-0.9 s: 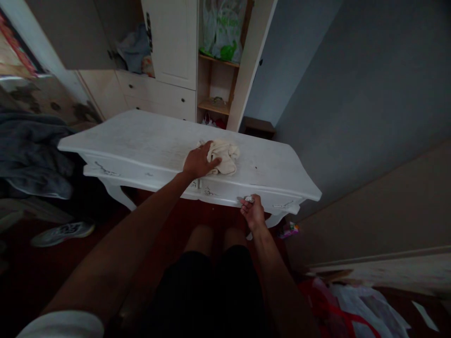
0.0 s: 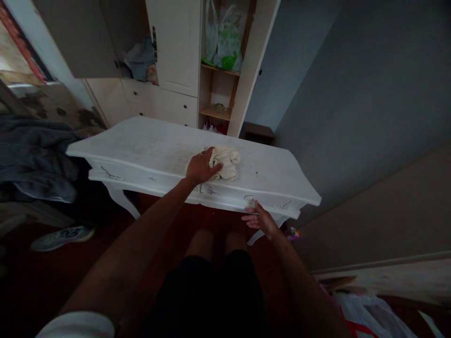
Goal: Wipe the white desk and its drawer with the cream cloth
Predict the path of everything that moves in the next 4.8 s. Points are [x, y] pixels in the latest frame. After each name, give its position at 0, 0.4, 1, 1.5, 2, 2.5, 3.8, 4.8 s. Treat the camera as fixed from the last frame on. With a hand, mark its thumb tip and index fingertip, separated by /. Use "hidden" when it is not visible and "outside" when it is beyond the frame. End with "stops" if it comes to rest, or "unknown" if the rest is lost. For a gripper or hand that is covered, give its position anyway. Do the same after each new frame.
cream cloth: [224, 162] [221, 162] [212, 200] [244, 204] [246, 210] [270, 221] [295, 218] [243, 206]
left hand: [221, 164]/[213, 148] [216, 164]/[213, 149] [210, 203]/[206, 188] [243, 206]/[239, 193] [246, 214]/[240, 204] [264, 214]/[263, 207] [287, 202]/[289, 198] unknown
right hand: [254, 200]/[248, 210] [287, 166]/[286, 179] [290, 165]/[290, 177] [292, 167]/[292, 177] [294, 166]/[294, 175] [296, 166]/[295, 174] stops

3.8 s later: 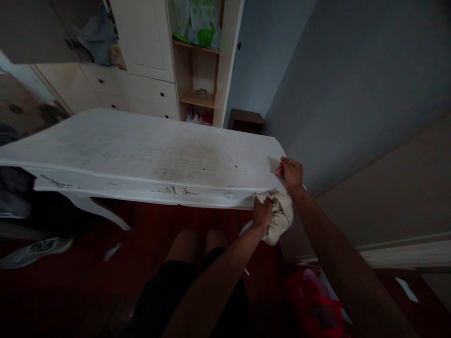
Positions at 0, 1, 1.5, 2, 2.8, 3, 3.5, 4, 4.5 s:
cream cloth: [278, 215] [220, 207] [187, 203] [205, 210] [229, 136] [237, 149] [239, 159] [224, 162] [227, 160]

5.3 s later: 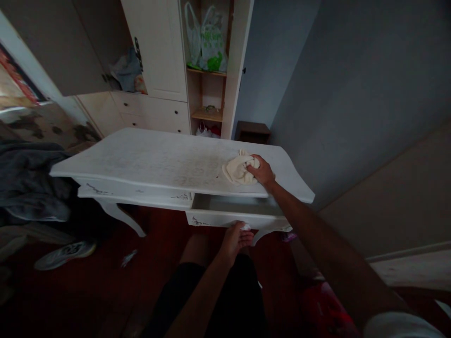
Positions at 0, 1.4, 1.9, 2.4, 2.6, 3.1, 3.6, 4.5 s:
cream cloth: [240, 168] [239, 170] [239, 170] [242, 194] [247, 224] [249, 244] [248, 235] [205, 225]
white desk drawer: [240, 212] [244, 246] stops
left hand: [244, 221]/[249, 229] [251, 289]/[251, 297] [248, 290]/[249, 298] [249, 292]/[250, 299] [249, 290]/[250, 300] [248, 290]/[250, 298] stops
right hand: [247, 166]/[249, 157] [247, 167]/[250, 157] [249, 169]/[250, 162] [252, 208]/[251, 196] [260, 239]/[254, 226] [264, 245]/[255, 224] [251, 224]/[265, 206] [198, 211]/[212, 197]

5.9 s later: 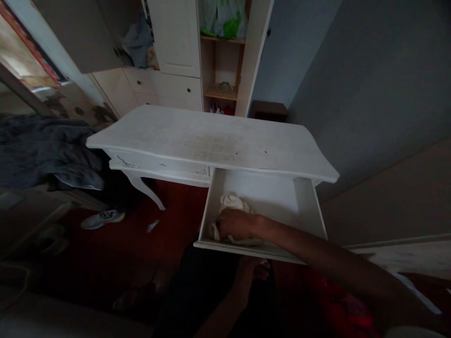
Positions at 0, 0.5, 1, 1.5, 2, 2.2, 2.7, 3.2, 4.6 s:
cream cloth: [232, 214] [270, 219] [282, 221] [256, 194] [232, 196] [226, 201] [228, 220] [232, 213] [290, 203]
right hand: [225, 235]/[225, 240] [267, 235]/[261, 245] [288, 217]/[275, 201] [263, 182]/[269, 178] [229, 185]/[236, 175] [217, 188]/[218, 173] [222, 225]/[211, 215] [224, 232]/[214, 239] [281, 196]/[272, 196]

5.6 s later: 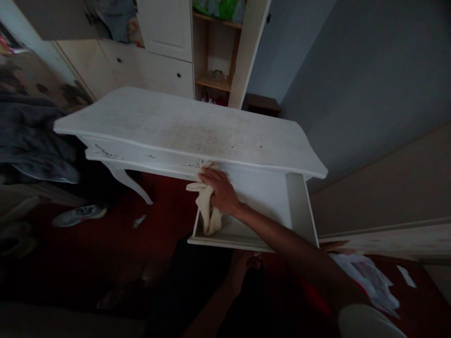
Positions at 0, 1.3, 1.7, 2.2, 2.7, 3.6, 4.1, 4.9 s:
cream cloth: [206, 199] [286, 226] [282, 204] [270, 196] [272, 217] [268, 213] [266, 195] [220, 184]
white desk drawer: [255, 210] [242, 208] [243, 211] [243, 211] [244, 211] [245, 209] [248, 210] [255, 210]
right hand: [214, 192]/[198, 173] [302, 240]/[283, 235] [285, 201]/[279, 203] [270, 185]/[261, 177] [283, 216]/[265, 198] [281, 212]/[260, 209] [275, 197]/[262, 182] [214, 194]/[211, 176]

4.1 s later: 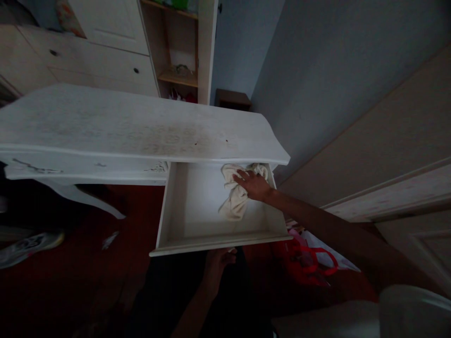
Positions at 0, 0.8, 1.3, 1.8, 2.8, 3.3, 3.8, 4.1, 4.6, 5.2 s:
cream cloth: [240, 190] [191, 186] [185, 224] [241, 228] [258, 120] [246, 140] [252, 141] stops
white desk drawer: [221, 207] [227, 207] [225, 206] [224, 206] [224, 208] [224, 209] [224, 207] [224, 205] [225, 198] [224, 178]
right hand: [248, 190]/[233, 177] [184, 198]/[179, 179] [195, 244]/[165, 230] [261, 250]/[228, 240] [265, 126]/[265, 108] [246, 143]/[250, 129] [281, 139]/[276, 139] [276, 142]/[275, 143] stops

